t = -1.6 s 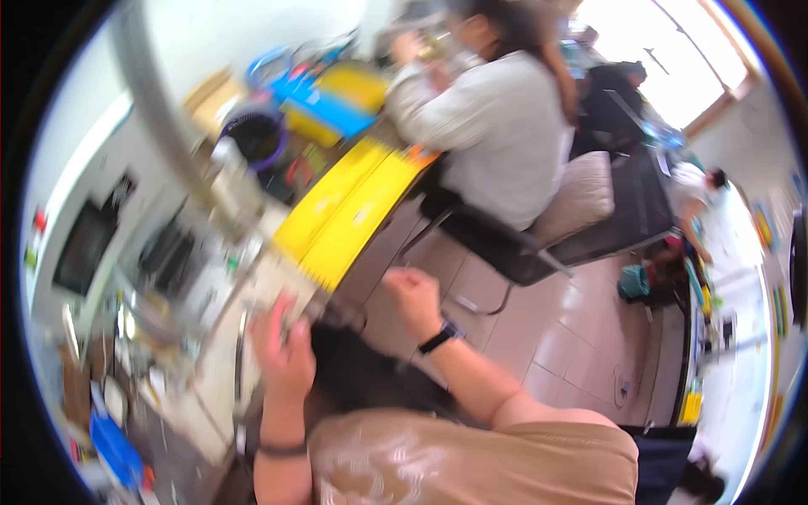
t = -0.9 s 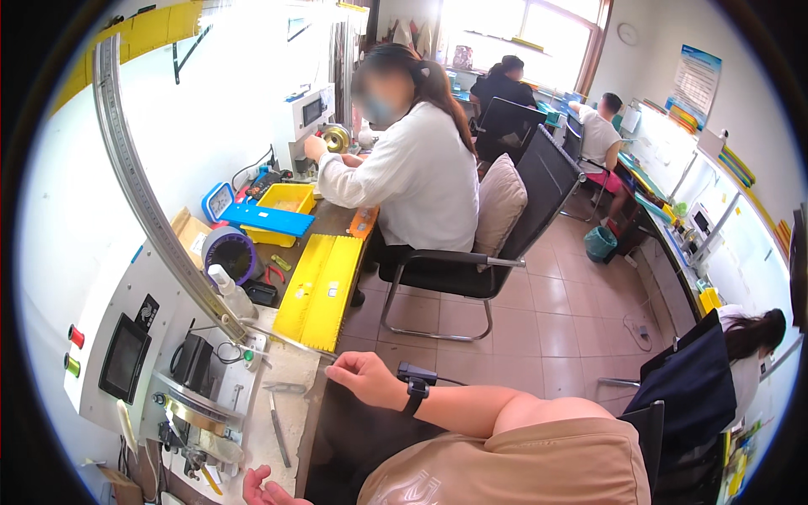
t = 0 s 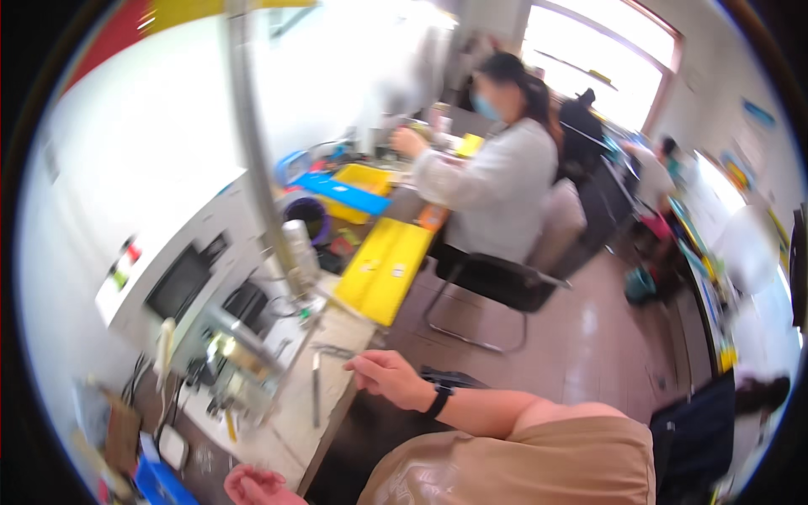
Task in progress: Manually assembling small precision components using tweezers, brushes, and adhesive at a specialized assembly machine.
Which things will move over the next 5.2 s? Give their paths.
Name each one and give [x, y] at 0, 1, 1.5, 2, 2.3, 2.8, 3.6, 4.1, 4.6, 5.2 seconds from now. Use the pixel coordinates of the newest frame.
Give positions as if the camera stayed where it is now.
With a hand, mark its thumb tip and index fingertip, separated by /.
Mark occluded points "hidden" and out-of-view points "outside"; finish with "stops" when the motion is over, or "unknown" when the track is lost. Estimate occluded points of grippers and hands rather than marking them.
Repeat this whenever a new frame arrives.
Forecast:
left hand: [241, 483]/[239, 470] [232, 488]/[229, 487] [216, 471]/[214, 468] [215, 467]/[215, 466] [213, 475]/[211, 473] [215, 475]/[214, 473] [177, 495]/[171, 488] [204, 484]/[201, 484] [153, 500]/[145, 495] [200, 495]/[194, 486]
right hand: [354, 365]/[349, 376] [259, 480]/[236, 458] [236, 475]/[219, 460] [236, 475]/[220, 463] [220, 464]/[217, 458] [214, 466]/[221, 466] [200, 459]/[208, 467] [199, 464]/[207, 470] [203, 452]/[211, 460] [218, 467]/[224, 473]

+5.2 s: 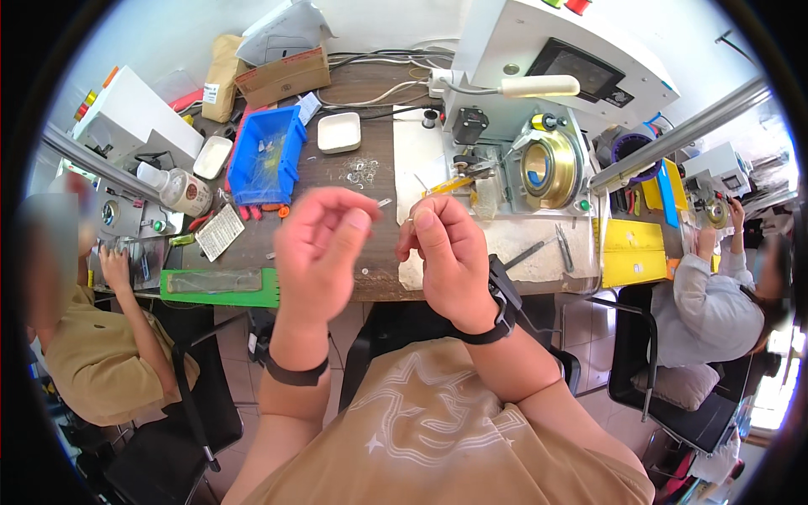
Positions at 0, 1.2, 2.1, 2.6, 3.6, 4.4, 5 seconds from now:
tiny metal ring component: [414, 216] [519, 211] [491, 163] [489, 162] hidden hidden hidden
left hand: [357, 211]/[357, 195] [473, 208]/[477, 198] [429, 155]/[430, 158] [447, 214]/[440, 194] [413, 266]/[415, 243] [408, 281]/[408, 262] [408, 282]/[408, 261]
right hand: [421, 215]/[412, 223] [524, 216]/[511, 220] [494, 165]/[485, 170] [491, 163]/[484, 169] [622, 251]/[621, 252] [587, 226]/[592, 231] [627, 227]/[625, 230]

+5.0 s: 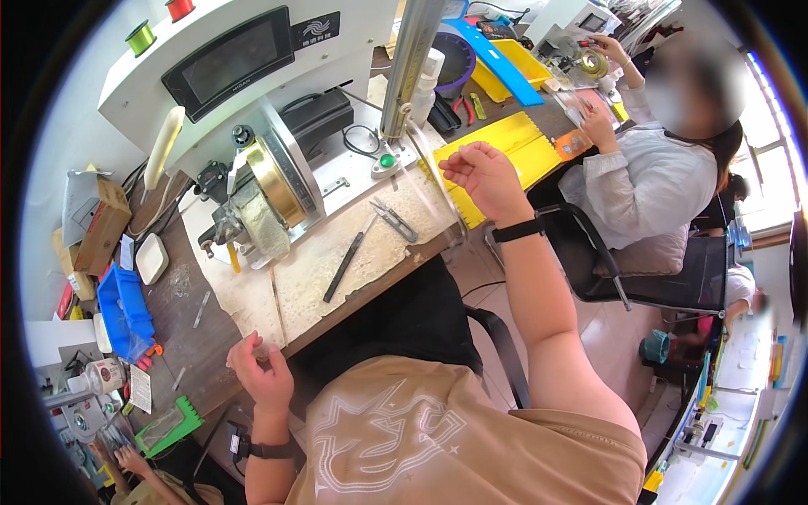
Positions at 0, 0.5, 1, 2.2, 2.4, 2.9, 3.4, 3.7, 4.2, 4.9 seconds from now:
left hand: [270, 348]/[254, 334] [266, 348]/[250, 333] [303, 344]/[300, 333] [303, 334]/[315, 341] [302, 336]/[312, 344] [304, 320]/[316, 327] [315, 322]/[318, 330] [309, 302]/[314, 309] [261, 252]/[273, 247] [284, 204]/[283, 190]
right hand: [461, 147]/[462, 151] [627, 211]/[627, 225] [623, 263]/[616, 278] [555, 186]/[551, 201] [550, 186]/[544, 199] [545, 229]/[535, 232] [328, 320]/[325, 317] [332, 290]/[336, 291] [350, 134]/[353, 144] [302, 183]/[297, 179]

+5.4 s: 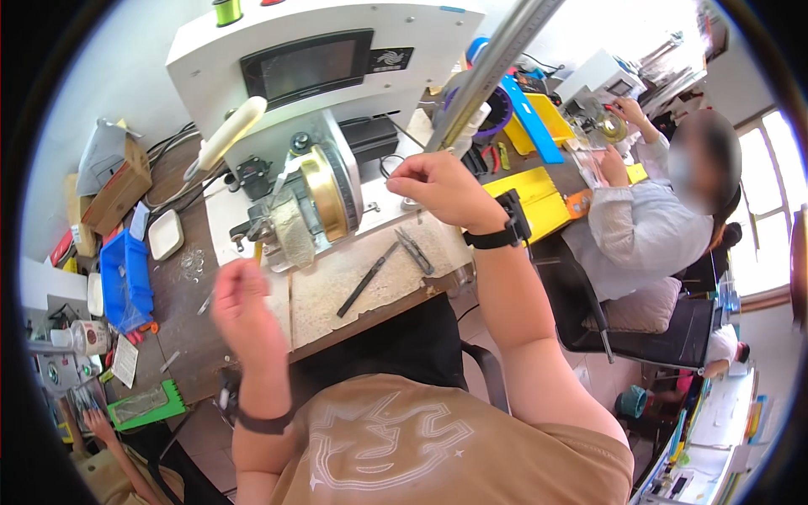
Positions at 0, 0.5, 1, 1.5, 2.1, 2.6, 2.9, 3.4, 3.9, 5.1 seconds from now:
left hand: [249, 264]/[252, 261] [199, 256]/[202, 258] [207, 266]/[209, 269] [220, 238]/[218, 243] [229, 225]/[240, 225] [243, 210]/[248, 215] [262, 227]/[260, 230] [283, 270]/[277, 266] [250, 200]/[248, 196] [283, 258]/[292, 257]
right hand: [391, 186]/[395, 187] [462, 146]/[462, 153] [455, 152]/[455, 160] [463, 153]/[464, 163] [492, 159]/[496, 167] [320, 314]/[321, 300] [287, 235]/[281, 244] [288, 233]/[287, 240] [291, 209]/[285, 214] [318, 310]/[311, 305]

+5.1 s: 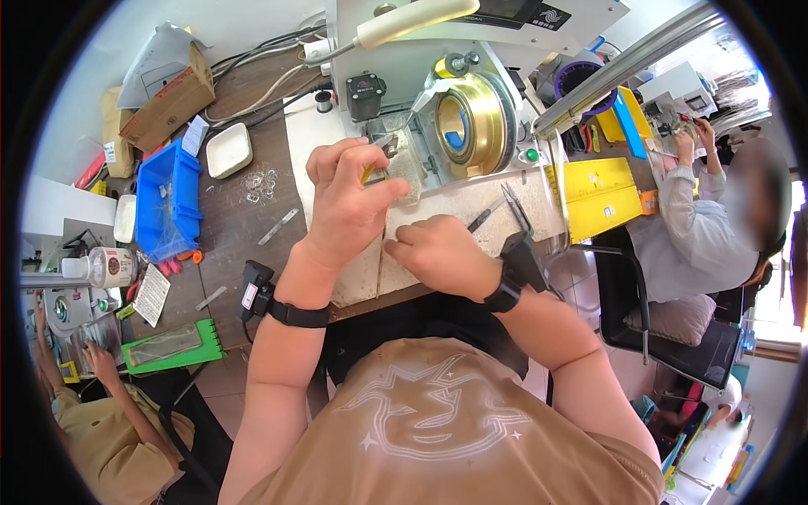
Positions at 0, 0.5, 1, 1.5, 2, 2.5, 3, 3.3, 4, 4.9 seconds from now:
metal thread snips: [516, 210] [516, 210] [516, 210] [516, 210] [516, 210] [516, 210] [516, 210] [514, 203] [538, 210] [531, 206]
thin wooden brush: [381, 263] [415, 243] [444, 215] [437, 225] [454, 210] [460, 225] [429, 244] stops
left hand: [384, 193]/[401, 193] [370, 192]/[388, 189] [364, 191]/[384, 187] [363, 190]/[381, 187] [363, 190]/[382, 188] [364, 191]/[382, 187] [368, 186]/[380, 182] [369, 184]/[380, 181] [368, 194]/[384, 192] [332, 159]/[333, 161]
right hand: [408, 258]/[400, 251] [419, 267]/[418, 261] [428, 199]/[427, 182] [431, 227]/[429, 213] [448, 208]/[445, 186] [447, 222]/[446, 203] [482, 236]/[483, 224] [516, 214]/[523, 215] [533, 220]/[534, 224] [527, 216]/[528, 221]

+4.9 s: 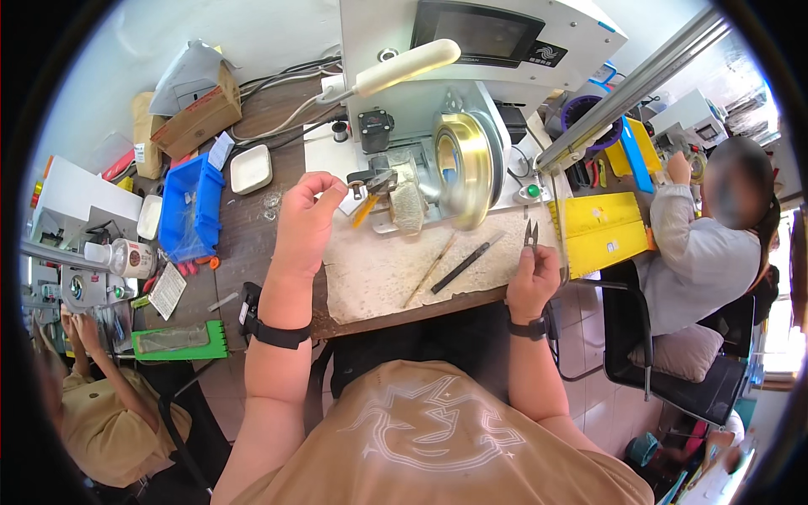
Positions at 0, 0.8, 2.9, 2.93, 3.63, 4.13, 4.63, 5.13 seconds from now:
metal thread snips: [530, 239] [527, 236] [527, 237] [527, 237] [530, 242] [506, 293] [424, 274] [419, 209]
left hand: [341, 186]/[343, 188] [336, 291]/[333, 289] [352, 297]/[347, 301] [351, 297]/[347, 301] [351, 294]/[347, 298] [294, 227]/[293, 223] [352, 171]/[351, 163] [372, 181]/[372, 178]
right hand: [527, 249]/[528, 253] [521, 245]/[523, 248] [521, 246]/[523, 250] [521, 246]/[523, 250] [526, 246]/[526, 250] [506, 293]/[512, 290] [445, 285]/[423, 264] [412, 236]/[424, 210]

